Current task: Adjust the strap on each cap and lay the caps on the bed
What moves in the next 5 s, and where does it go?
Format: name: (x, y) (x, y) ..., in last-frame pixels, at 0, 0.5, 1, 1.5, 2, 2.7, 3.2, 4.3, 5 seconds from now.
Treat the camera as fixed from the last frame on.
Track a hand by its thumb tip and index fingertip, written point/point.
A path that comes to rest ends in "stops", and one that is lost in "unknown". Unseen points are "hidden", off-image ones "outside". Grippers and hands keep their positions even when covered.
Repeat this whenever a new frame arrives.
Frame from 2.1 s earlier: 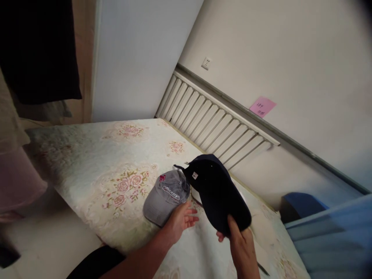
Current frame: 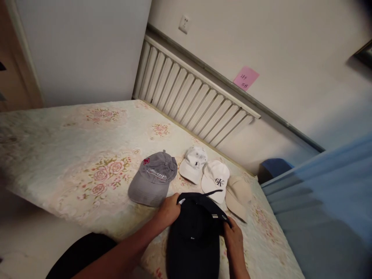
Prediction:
dark navy baseball cap: (195, 234) (194, 234) (191, 233) (189, 234) (190, 232) (194, 237) (217, 253) (216, 256) (226, 261)
left hand: (178, 204)/(183, 200) (183, 199)/(183, 196) (182, 200)/(184, 196) (182, 201)/(184, 196) (180, 203)/(184, 196) (176, 205)/(179, 202) (204, 246)/(199, 235) (183, 254)/(180, 244) (199, 245)/(195, 234)
right hand: (224, 221)/(220, 216) (220, 216)/(221, 206) (214, 217)/(212, 212) (194, 202)/(196, 200) (199, 209)/(199, 212) (215, 215)/(213, 222) (247, 230)/(238, 237) (227, 242)/(221, 249) (215, 246)/(213, 252)

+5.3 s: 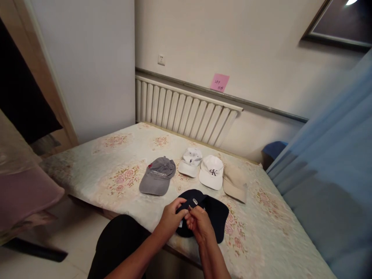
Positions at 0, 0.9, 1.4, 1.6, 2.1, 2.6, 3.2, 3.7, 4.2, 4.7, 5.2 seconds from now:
left hand: (186, 211)/(187, 204) (188, 205)/(186, 210) (185, 209)/(186, 210) (186, 211)/(187, 217) (187, 215)/(188, 220) (188, 214)/(188, 220) (188, 211)/(189, 218) (185, 213)/(183, 210) (188, 217)/(188, 213) (188, 216)/(187, 214) (186, 219)/(187, 217)
right hand: (189, 205)/(189, 211) (190, 211)/(187, 212) (197, 207)/(193, 211) (197, 203)/(196, 208) (195, 205)/(194, 208) (194, 205)/(194, 209) (192, 205)/(191, 209) (190, 207)/(190, 210) (190, 210)/(188, 210) (189, 213)/(187, 216) (190, 213)/(187, 219)

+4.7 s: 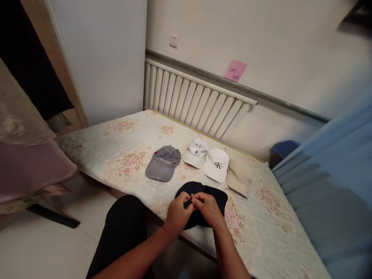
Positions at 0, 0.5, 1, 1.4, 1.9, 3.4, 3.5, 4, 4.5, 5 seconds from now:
left hand: (192, 202)/(191, 200) (190, 205)/(191, 203) (189, 204)/(189, 204) (189, 204)/(188, 204) (189, 204)/(184, 199) (182, 207)/(183, 203) (182, 200)/(183, 196) (189, 199)/(190, 200) (188, 199)/(187, 201) (188, 199)/(188, 195)
right hand: (194, 199)/(191, 202) (193, 200)/(191, 205) (199, 192)/(198, 195) (198, 200)/(197, 203) (195, 195)/(197, 200) (194, 194)/(196, 199) (194, 195)/(195, 199) (192, 197)/(192, 202) (191, 201)/(190, 202) (191, 202)/(190, 203)

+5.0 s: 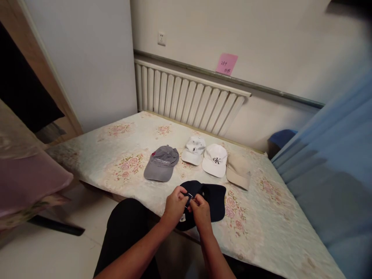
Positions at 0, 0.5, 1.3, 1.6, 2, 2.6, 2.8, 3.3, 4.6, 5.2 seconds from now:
left hand: (186, 197)/(187, 194) (185, 199)/(187, 195) (184, 206)/(180, 204) (184, 206)/(178, 204) (183, 204)/(177, 204) (181, 204)/(183, 201) (184, 201)/(186, 200) (185, 204)/(185, 202) (182, 206)/(181, 209) (182, 204)/(180, 209)

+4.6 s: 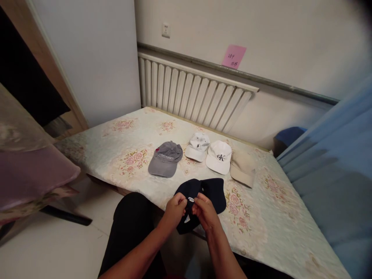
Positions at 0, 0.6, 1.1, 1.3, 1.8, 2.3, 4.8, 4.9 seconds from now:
dark navy baseball cap: (198, 201) (197, 201) (198, 202) (197, 202) (197, 202) (197, 202) (203, 194) (204, 191)
right hand: (193, 197)/(193, 197) (194, 201)/(191, 194) (193, 200)/(191, 196) (193, 200)/(191, 196) (192, 202)/(190, 200) (191, 201)/(190, 199) (231, 180)/(231, 180) (237, 181)/(233, 179)

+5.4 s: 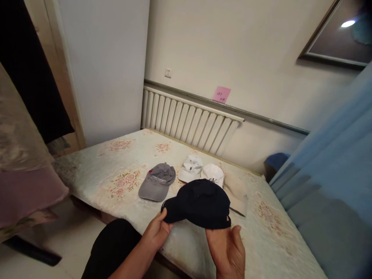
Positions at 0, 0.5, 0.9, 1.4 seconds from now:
dark navy baseball cap: (199, 205) (211, 213) (222, 222) (223, 232)
left hand: (169, 208)/(170, 202) (182, 224)/(184, 213) (190, 220)/(196, 220) (193, 221)/(203, 223)
right hand: (239, 219)/(225, 203) (238, 223)/(238, 211) (257, 230)/(252, 218) (246, 236)/(239, 222)

